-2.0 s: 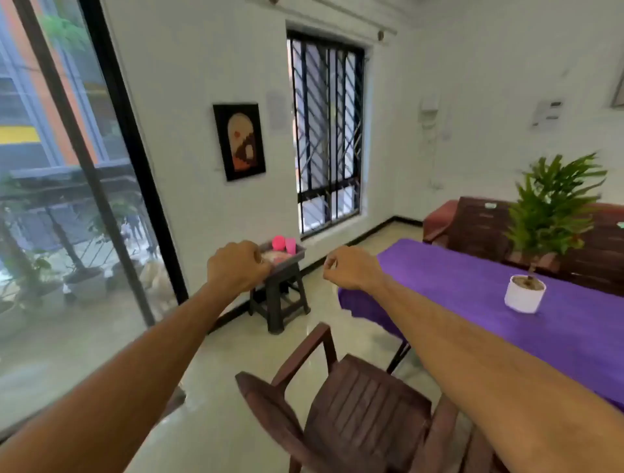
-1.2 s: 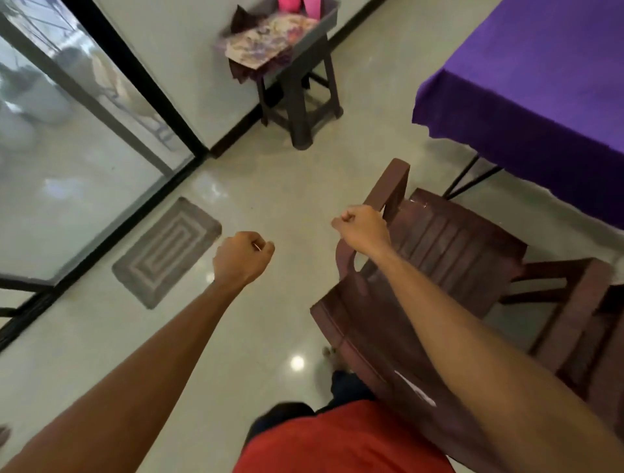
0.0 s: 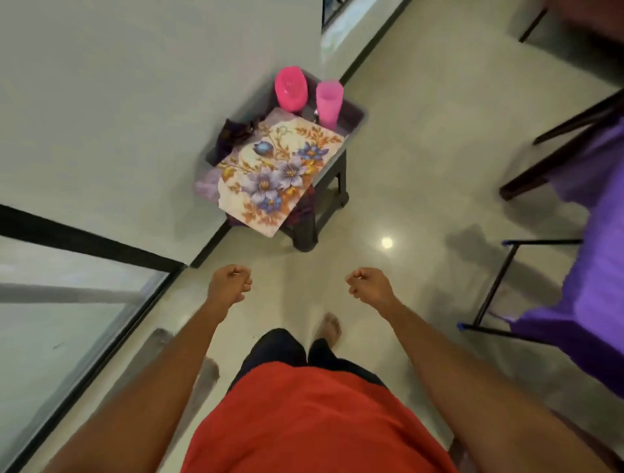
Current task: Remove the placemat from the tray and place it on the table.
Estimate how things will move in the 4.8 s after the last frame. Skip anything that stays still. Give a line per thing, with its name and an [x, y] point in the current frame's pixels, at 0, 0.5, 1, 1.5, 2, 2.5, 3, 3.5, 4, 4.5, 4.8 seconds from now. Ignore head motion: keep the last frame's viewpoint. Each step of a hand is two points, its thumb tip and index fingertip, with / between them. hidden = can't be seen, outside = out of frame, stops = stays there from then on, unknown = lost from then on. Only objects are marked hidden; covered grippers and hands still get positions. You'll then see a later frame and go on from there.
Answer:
grey plastic tray: [286, 148] [286, 148] [287, 146] [290, 160] [288, 157] [325, 144] [405, 92] [532, 45] outside outside outside
floral placemat: [273, 171] [273, 171] [272, 167] [275, 181] [276, 178] [304, 164] [372, 101] [485, 44] outside outside outside
left hand: [248, 273]/[251, 274] [219, 218]/[220, 213] [216, 152]/[208, 156] [209, 163]/[204, 168] [210, 154]/[204, 161] [242, 116]/[236, 121] [347, 17]/[338, 20] outside outside outside outside
right hand: [348, 280]/[349, 286] [346, 130]/[348, 133] [352, 87]/[353, 87] [344, 108]/[347, 112] [345, 107]/[347, 108] [396, 104]/[397, 112] [503, 75]/[499, 90] outside outside outside outside

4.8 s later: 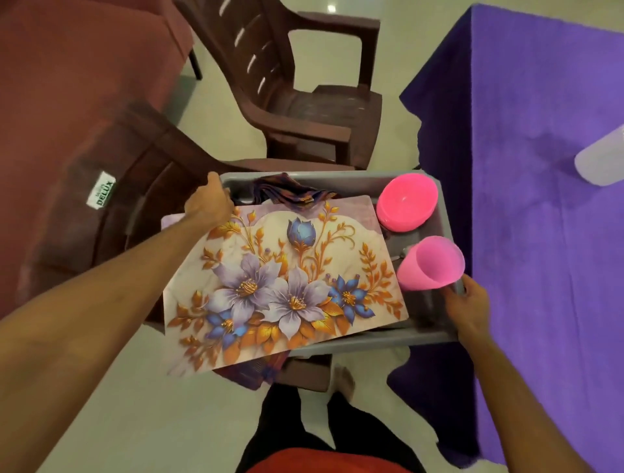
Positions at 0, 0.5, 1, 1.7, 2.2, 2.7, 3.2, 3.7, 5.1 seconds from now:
grey plastic tray: [336, 261] [319, 266] [318, 268] [317, 265] [311, 269] stops
floral placemat: [283, 278] [280, 271] [282, 270] [289, 266] [289, 266] [288, 268] [286, 271] [301, 279] [343, 277]
left hand: [226, 189]/[214, 188] [249, 199]/[241, 197] [261, 212]/[254, 208] [257, 214]/[250, 207] [231, 301]/[229, 296] [264, 317]/[269, 317] [294, 317]/[299, 326] [290, 322]/[281, 311] [288, 292]/[287, 290]
right hand: [442, 282]/[445, 292] [404, 300]/[404, 302] [392, 305]/[390, 302] [389, 307]/[394, 306] [349, 313]/[355, 303] [349, 304]/[350, 299] [331, 308]/[337, 299] [372, 301]/[371, 290] [394, 300]/[396, 297]

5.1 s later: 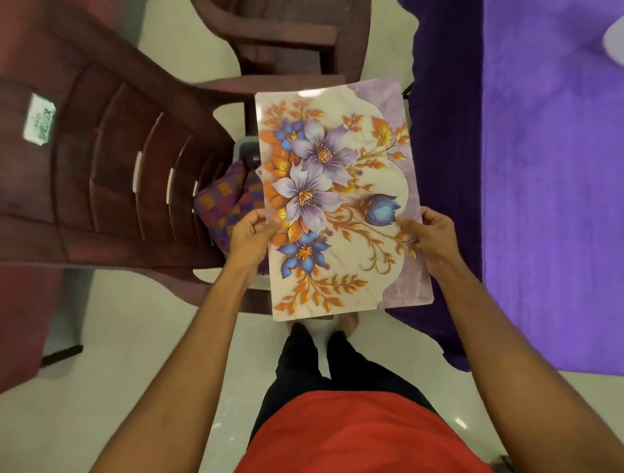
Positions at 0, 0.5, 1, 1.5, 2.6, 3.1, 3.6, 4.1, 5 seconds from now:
floral placemat: [339, 200] [436, 190] [516, 230] [491, 226] outside [576, 246] [579, 245] outside outside
left hand: [280, 222]/[280, 220] [376, 188]/[372, 159] [515, 242]/[501, 212] [544, 261]/[534, 230] outside outside outside [559, 268]/[512, 244] [504, 253]/[496, 248]
right hand: [397, 218]/[399, 215] [532, 233]/[552, 215] outside outside outside outside outside outside [605, 268]/[610, 253]

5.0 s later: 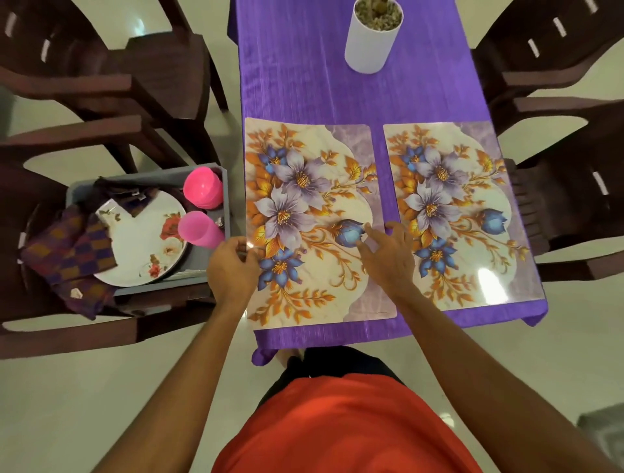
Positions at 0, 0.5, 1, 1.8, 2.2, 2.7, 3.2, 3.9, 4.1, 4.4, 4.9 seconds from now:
floral placemat: [315, 224] [321, 222] [256, 188] [250, 53] outside outside stops
left hand: [257, 248]/[251, 245] [271, 237]/[266, 223] [206, 230]/[206, 217] [197, 74]/[201, 67] outside/[223, 1] outside outside [283, 17]/outside [282, 17]/[273, 1] [268, 39]/[264, 37] [248, 224]/[242, 217]
right hand: [362, 244]/[368, 230] [364, 236]/[369, 229] [347, 217]/[336, 219] [316, 108]/[319, 107] [315, 40]/[319, 35] outside/[353, 8] [327, 5]/[359, 4] [291, 18]/[313, 2] [292, 19]/[313, 4] [305, 75]/[315, 69] [309, 246]/[329, 229]

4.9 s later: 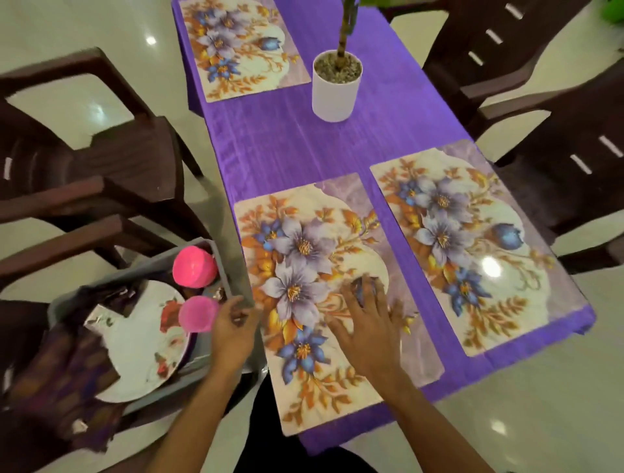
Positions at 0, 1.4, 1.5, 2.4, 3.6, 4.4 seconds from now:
floral placemat: [330, 293] [360, 242] [385, 235] [382, 61] [325, 49] [325, 44]
left hand: [259, 307]/[251, 300] [302, 257]/[310, 257] [334, 240]/[339, 240] [418, 92]/[401, 80] [376, 69]/[365, 66] [376, 69]/[358, 58]
right hand: [332, 315]/[345, 289] [485, 327]/[480, 303] [511, 327]/[504, 306] [482, 78]/[478, 77] [407, 50]/[406, 47] [400, 49]/[398, 52]

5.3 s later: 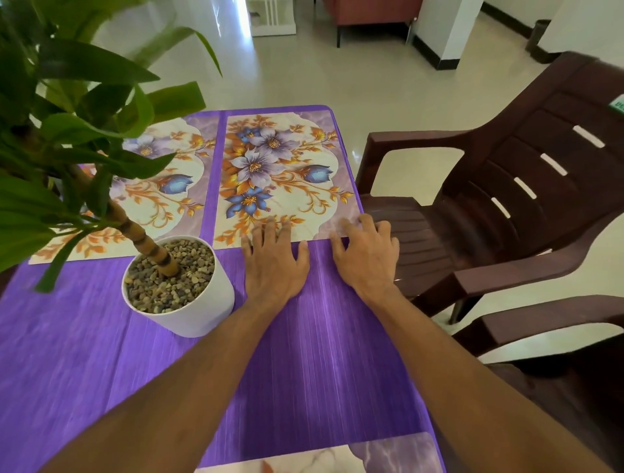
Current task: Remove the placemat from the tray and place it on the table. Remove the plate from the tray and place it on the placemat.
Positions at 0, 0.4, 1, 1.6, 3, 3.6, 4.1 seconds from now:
left hand: [304, 242]/[283, 220] [303, 244]/[285, 220] outside outside outside outside outside
right hand: [333, 235]/[345, 222] [335, 235]/[346, 221] outside outside unknown

